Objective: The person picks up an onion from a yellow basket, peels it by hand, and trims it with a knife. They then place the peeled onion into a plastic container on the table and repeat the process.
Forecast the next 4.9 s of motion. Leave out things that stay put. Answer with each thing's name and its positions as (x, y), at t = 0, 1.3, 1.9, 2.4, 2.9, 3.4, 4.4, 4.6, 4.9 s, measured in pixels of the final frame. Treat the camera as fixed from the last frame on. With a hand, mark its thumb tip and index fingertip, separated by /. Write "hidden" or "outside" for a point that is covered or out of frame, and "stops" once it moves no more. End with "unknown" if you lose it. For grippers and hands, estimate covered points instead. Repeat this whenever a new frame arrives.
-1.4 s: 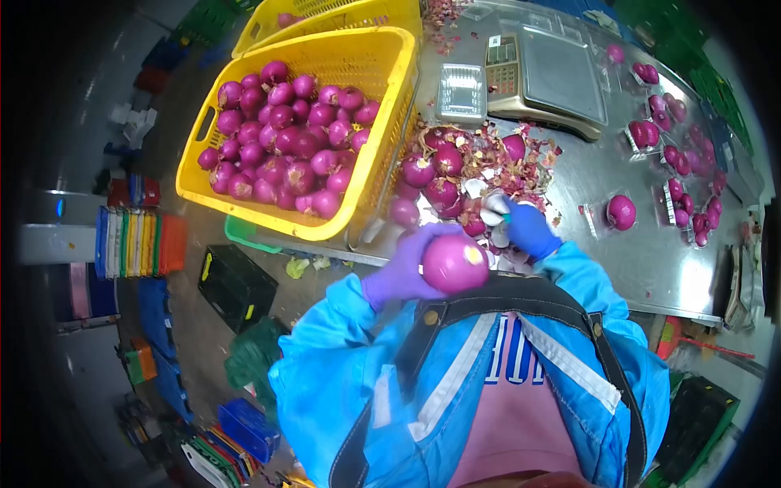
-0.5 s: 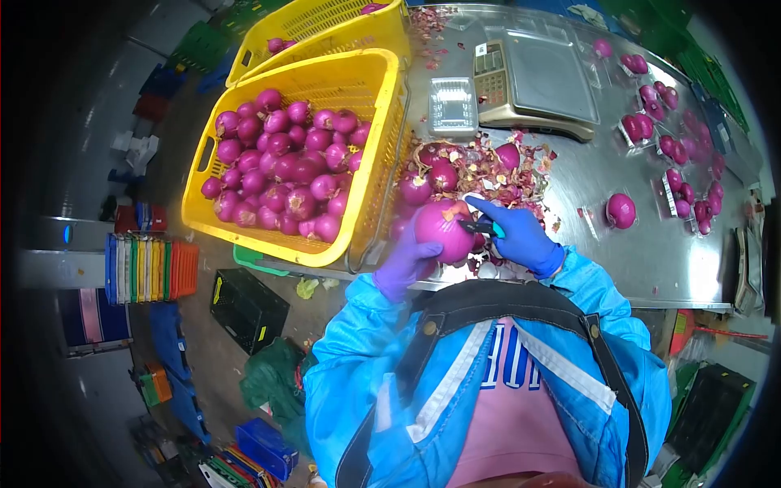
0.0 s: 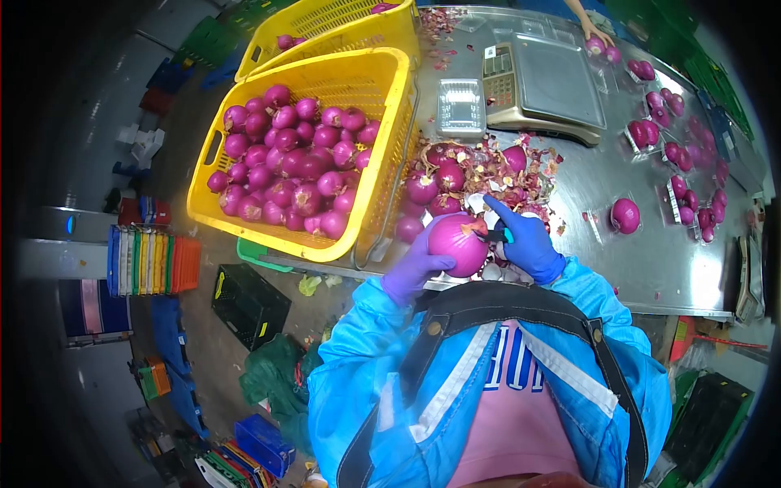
light purple onion: (459, 244) (452, 223) (610, 227) (617, 217) (653, 200) (661, 205) stops
knife with teal handle: (498, 235) (510, 237) (624, 237) (624, 223) (662, 212) (533, 143) (495, 123) (564, 181) (598, 230)
light purple onion: (625, 216) (625, 216) (625, 216) (636, 204) (663, 183) stops
clear plastic container: (607, 222) (607, 222) (607, 222) (620, 213) (654, 194) stops
clear plastic container: hidden hidden hidden hidden hidden hidden (496, 135) (562, 152) (618, 213)
left hand: (452, 258)/(464, 216) (469, 246)/(436, 194) (516, 247)/(525, 242) (513, 245)/(516, 242) (514, 240)/(518, 238) (498, 227)/(499, 205) unknown
right hand: (498, 241)/(487, 198) (485, 260)/(489, 199) (607, 227)/(637, 224) (609, 221)/(643, 222) (655, 207)/(677, 214) (527, 143)/(521, 129) (496, 121)/(492, 111) (564, 181)/(563, 171) (599, 237)/(608, 220)

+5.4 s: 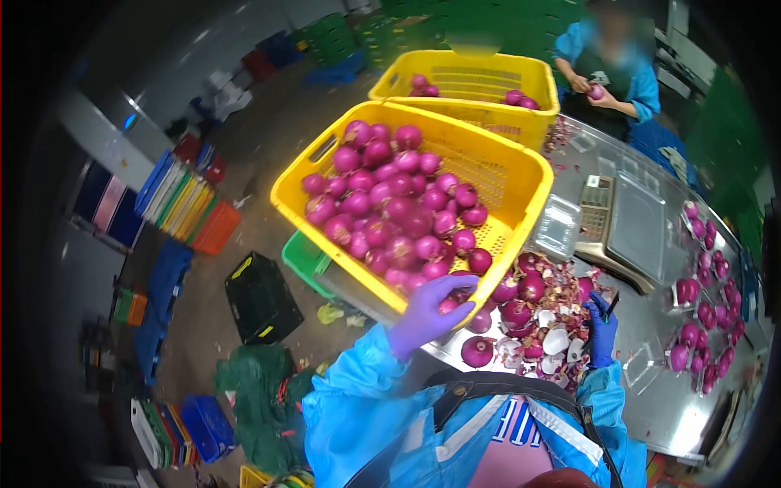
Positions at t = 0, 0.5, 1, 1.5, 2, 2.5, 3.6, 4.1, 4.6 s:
knife with teal handle: (609, 310) (567, 316) (569, 303) (570, 308) (574, 311) (587, 329) (572, 340) (557, 349) (590, 337)
dark red onion: hidden hidden hidden hidden (347, 109) (460, 155) (541, 337) (551, 341) (566, 351)
left hand: (475, 305)/(476, 279) (373, 161)/(360, 140) (377, 133)/(362, 114) (372, 135)/(359, 118) (349, 102)/(325, 100) (438, 145)/(452, 132) (544, 362)/(536, 309) (556, 366)/(543, 314) (557, 380)/(566, 316)
right hand: (591, 307)/(594, 295) (553, 319)/(535, 314) (553, 309)/(537, 304) (554, 313)/(538, 307) (556, 312)/(539, 307) (570, 339)/(552, 332) (572, 347)/(581, 318) (561, 350)/(564, 322) (584, 343)/(566, 329)

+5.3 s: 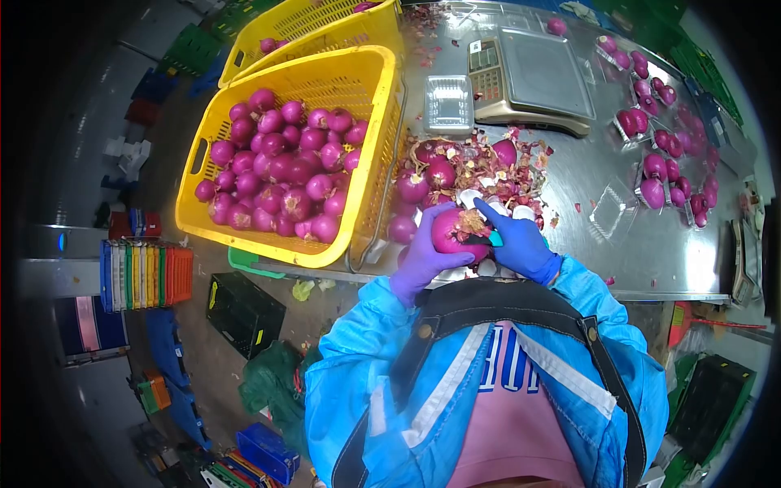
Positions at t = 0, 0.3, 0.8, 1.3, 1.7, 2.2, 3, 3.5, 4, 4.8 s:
knife with teal handle: (487, 240) (488, 254) (497, 232) (568, 211) (613, 209) (611, 210) (606, 211) (602, 221) (602, 208) (473, 233)
dark red onion: (461, 237) (464, 258) (441, 236) (536, 207) (615, 200) stops
dark red onion: hidden hidden hidden hidden hidden hidden hidden hidden (194, 187) (438, 229)
left hand: (472, 259)/(454, 207) (467, 277)/(465, 232) (459, 260)/(432, 205) (495, 239)/(495, 223) (485, 258)/(495, 242) (345, 212)/(348, 171) (227, 203)/(216, 208) (225, 197)/(211, 202) (192, 177)/(196, 182) (467, 268)/(412, 191)
right hand: (494, 240)/(478, 203) (490, 257)/(469, 216) (501, 235)/(486, 205) (551, 210)/(538, 203) (610, 199)/(626, 192) (619, 170)/(621, 193) (603, 210)/(613, 199) (593, 228)/(602, 214) (594, 211)/(601, 198) (484, 237)/(463, 184)

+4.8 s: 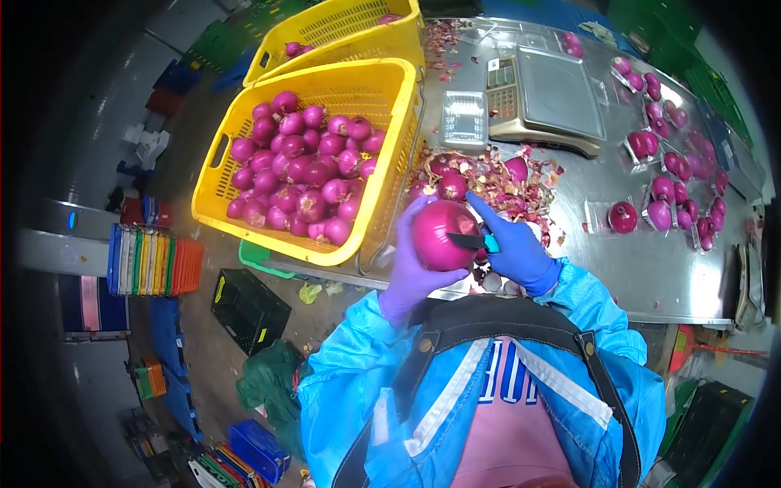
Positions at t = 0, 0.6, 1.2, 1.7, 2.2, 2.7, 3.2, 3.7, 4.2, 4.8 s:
knife with teal handle: (478, 243) (490, 260) (517, 231) (490, 252) (480, 277) (482, 265) (480, 265) (479, 275) (505, 255) (487, 276)
dark red onion: (445, 235) (452, 262) (478, 253) (455, 238) (458, 268) (455, 262) (456, 263) (458, 273) (459, 285) (467, 271)
left hand: (470, 274)/(423, 199) (414, 245)/(459, 235) (464, 295)/(473, 209) (452, 250)/(450, 215) (453, 287)/(464, 240) (447, 264)/(459, 242) (447, 265)/(459, 241) (452, 282)/(465, 248) (458, 308)/(463, 256) (472, 297)/(467, 241)
right hand: (489, 247)/(472, 195) (496, 258)/(475, 212) (511, 251)/(488, 241) (494, 260)/(483, 215) (491, 274)/(468, 227) (492, 272)/(474, 228) (490, 272)/(470, 228) (493, 275)/(468, 229) (501, 261)/(503, 235) (492, 280)/(477, 235)

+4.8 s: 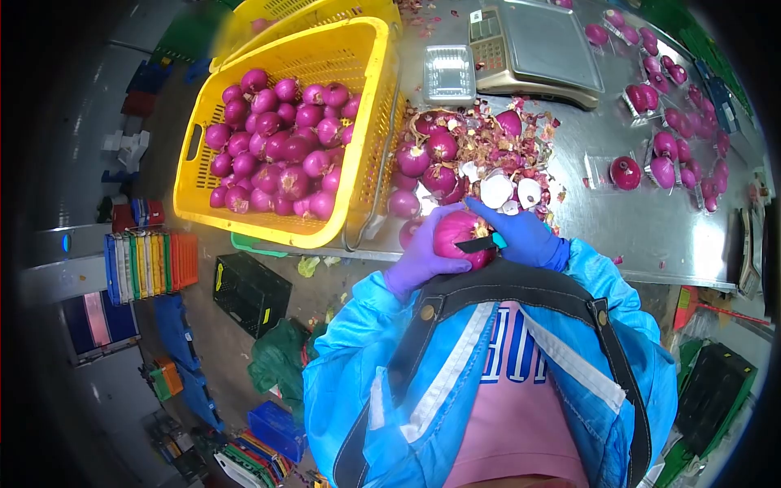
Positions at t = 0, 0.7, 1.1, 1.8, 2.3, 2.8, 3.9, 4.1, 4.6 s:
knife with teal handle: (486, 243) (495, 244) (526, 209) (504, 225) (516, 211) (537, 201) (586, 117) (593, 104) (611, 73)
dark red onion: (464, 240) (466, 246) (458, 245) (463, 228) (457, 221) (447, 202) (579, 70) stops
left hand: (472, 269)/(462, 207) (471, 275)/(463, 217) (468, 271)/(453, 209) (477, 259)/(458, 194) (466, 255)/(453, 184) (458, 219)/(434, 178) (464, 191)/(485, 187) (454, 185)/(472, 177) (462, 180)/(478, 175)
right hand: (492, 246)/(472, 199) (502, 244)/(484, 195) (526, 219)/(517, 186) (478, 242)/(481, 222) (486, 219)/(484, 199) (505, 205)/(506, 171) (585, 60)/(580, 76) (580, 53)/(573, 71) (594, 74)/(613, 59)

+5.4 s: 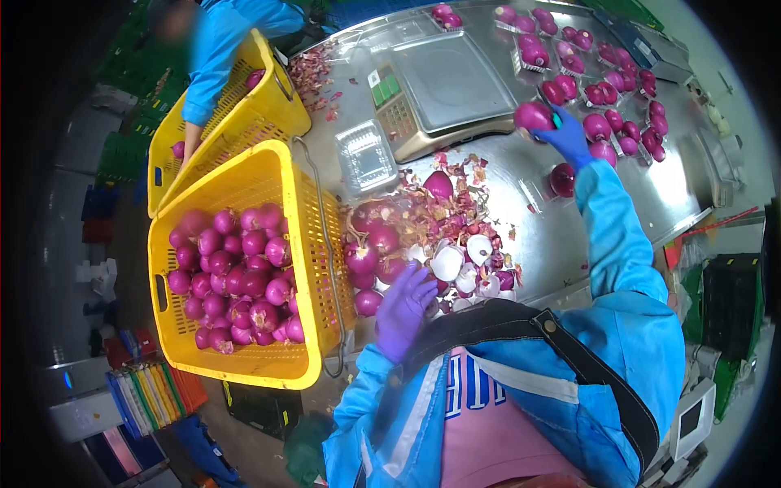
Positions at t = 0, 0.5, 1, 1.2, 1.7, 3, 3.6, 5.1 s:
knife with teal handle: (553, 115) (569, 185) (561, 180) (545, 167) (551, 204) (583, 187) (593, 189) (580, 155)
clear plastic container: (545, 189) (545, 189) (545, 189) (545, 189) (558, 191) (554, 181) (554, 180) (594, 147)
dark red onion: (563, 181) (563, 181) (563, 181) (563, 181) (570, 176) (555, 160) (557, 161) (593, 132)
dark red onion: (533, 118) (551, 186) (549, 186) (547, 186) (552, 187) (560, 189) (560, 190) (607, 156)
left hand: (392, 286)/(414, 265) (413, 283)/(434, 265) (428, 283)/(444, 268) (428, 281)/(445, 268) (427, 280)/(445, 268) (432, 281)/(448, 271) (438, 280)/(453, 272) (450, 263)/(459, 258)
right hand: (531, 129)/(547, 104) (554, 188)/(569, 176) (556, 188)/(571, 171) (543, 190)/(550, 165) (559, 195)/(543, 181) (568, 199)/(575, 172) (577, 199)/(588, 182) (590, 151)/(584, 138)

